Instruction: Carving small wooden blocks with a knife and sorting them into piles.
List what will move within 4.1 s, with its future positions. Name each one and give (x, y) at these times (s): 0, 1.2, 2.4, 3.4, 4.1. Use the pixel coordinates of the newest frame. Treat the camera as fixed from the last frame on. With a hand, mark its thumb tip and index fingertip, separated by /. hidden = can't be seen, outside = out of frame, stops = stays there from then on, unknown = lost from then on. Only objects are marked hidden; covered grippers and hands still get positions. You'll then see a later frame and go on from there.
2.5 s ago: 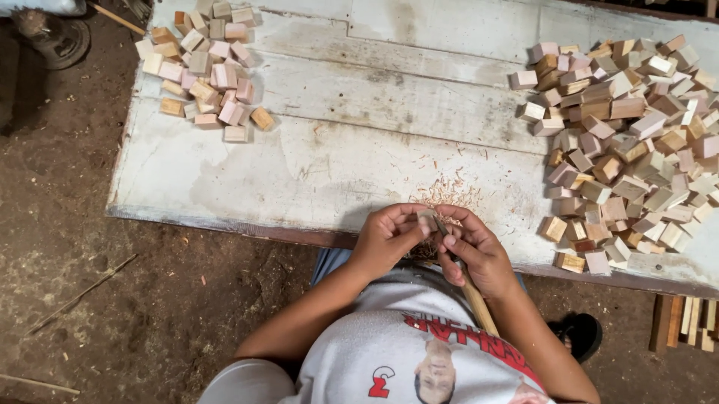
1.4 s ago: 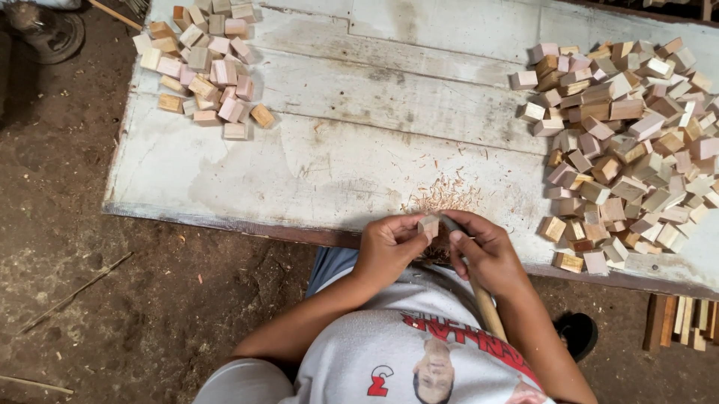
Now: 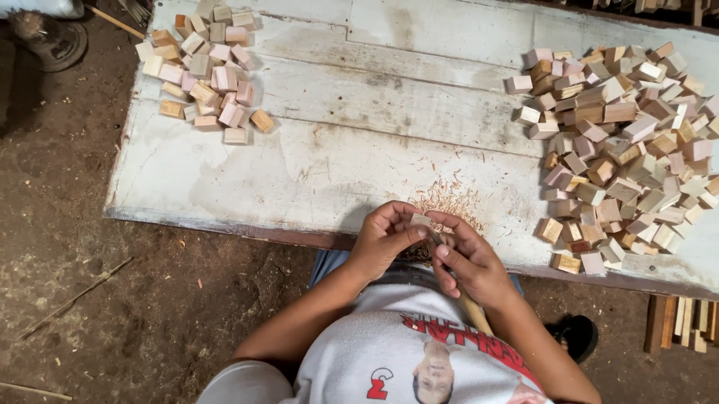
right hand: (440, 250)/(427, 216) (442, 248)/(432, 221) (437, 249)/(429, 217) (435, 250)/(426, 213) (448, 234)/(439, 215)

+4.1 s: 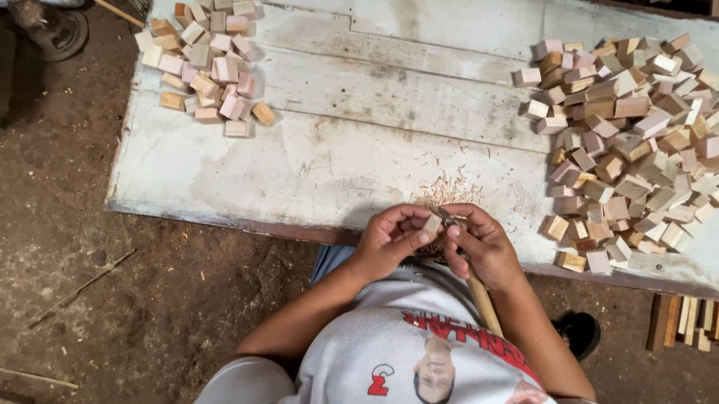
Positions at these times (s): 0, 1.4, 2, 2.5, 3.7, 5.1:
carving knife with long wooden handle: (472, 281) (470, 284) (462, 266) (360, 162) (555, 306) (479, 283)
small pale wooden block: (431, 224) (427, 219) (410, 202) (242, 117) stops
small pale wooden block: (535, 109) (535, 109) (535, 109) (535, 109) hidden (438, 216)
left hand: (431, 235)/(432, 210) (427, 228)/(428, 208) (410, 212)/(408, 192) (248, 125)/(235, 116) (532, 117)/(518, 124) (443, 227)/(435, 208)
right hand: (452, 230)/(443, 211) (448, 235)/(438, 206) (434, 209)/(425, 181) (274, 90)/(276, 73) (562, 252)/(553, 227) (456, 225)/(447, 207)

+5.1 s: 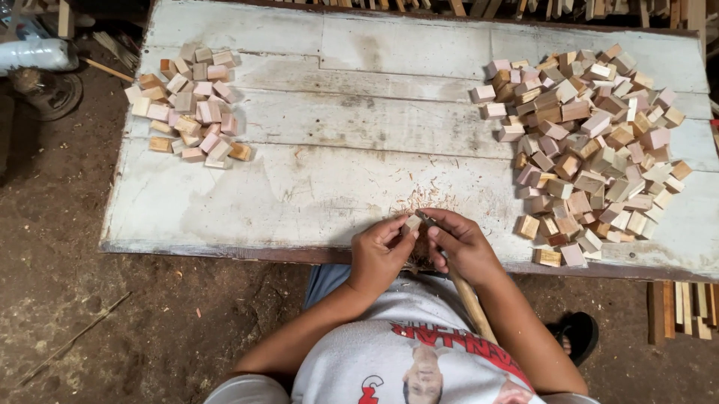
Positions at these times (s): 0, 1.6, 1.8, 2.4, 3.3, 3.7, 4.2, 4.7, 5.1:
carving knife with long wooden handle: (461, 285) (448, 297) (447, 297) (460, 293) (447, 292) stops
small pale wooden block: (412, 223) (401, 231) (400, 231) (407, 240) (400, 236) (399, 228) (400, 222) (398, 233) (401, 233)
left hand: (418, 234)/(409, 216) (413, 240)/(407, 224) (410, 241)/(406, 225) (418, 251)/(414, 233) (405, 242)/(399, 226) (405, 241)/(397, 217) (403, 234)/(398, 214) (400, 237)/(400, 224) (404, 232)/(403, 222)
right hand: (432, 231)/(423, 215) (420, 256)/(408, 225) (420, 256)/(408, 229) (437, 245)/(424, 227) (420, 250)/(408, 231) (417, 252)/(405, 226) (418, 252)/(405, 218) (415, 254)/(403, 230) (418, 247)/(407, 228)

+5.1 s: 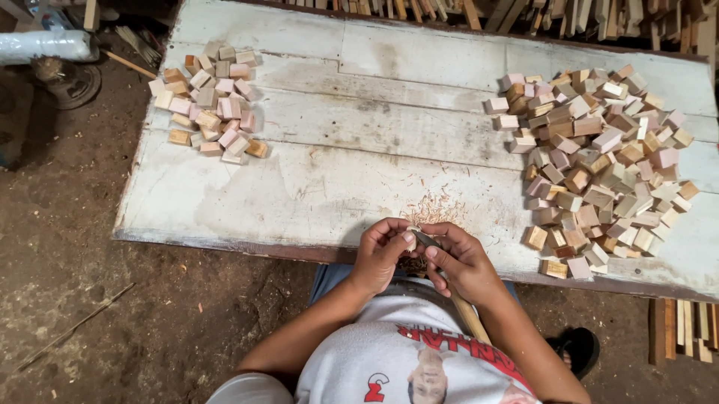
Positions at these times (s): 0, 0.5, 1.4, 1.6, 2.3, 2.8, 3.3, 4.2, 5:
right hand: (428, 248)/(418, 230) (430, 250)/(420, 224) (435, 245)/(424, 222) (429, 247)/(420, 224) (438, 244)/(426, 216) (437, 247)/(426, 227) (432, 251)/(421, 231) (428, 246)/(419, 221) (422, 252)/(416, 218)

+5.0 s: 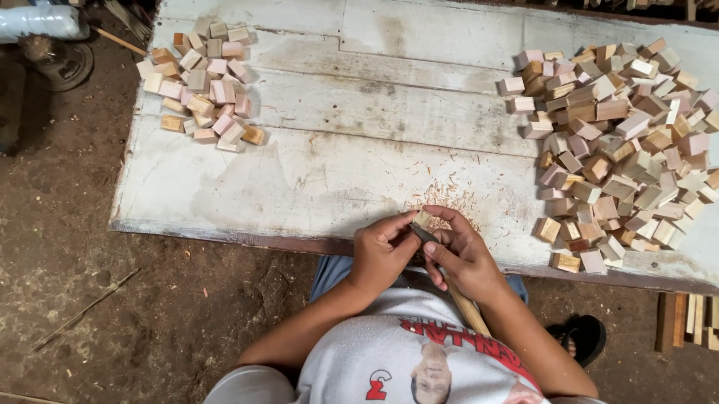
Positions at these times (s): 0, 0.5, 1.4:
carving knife with long wooden handle: (454, 288) (454, 289) (471, 283)
right hand: (428, 245)/(423, 209) (430, 247)/(424, 212) (457, 225)/(445, 200)

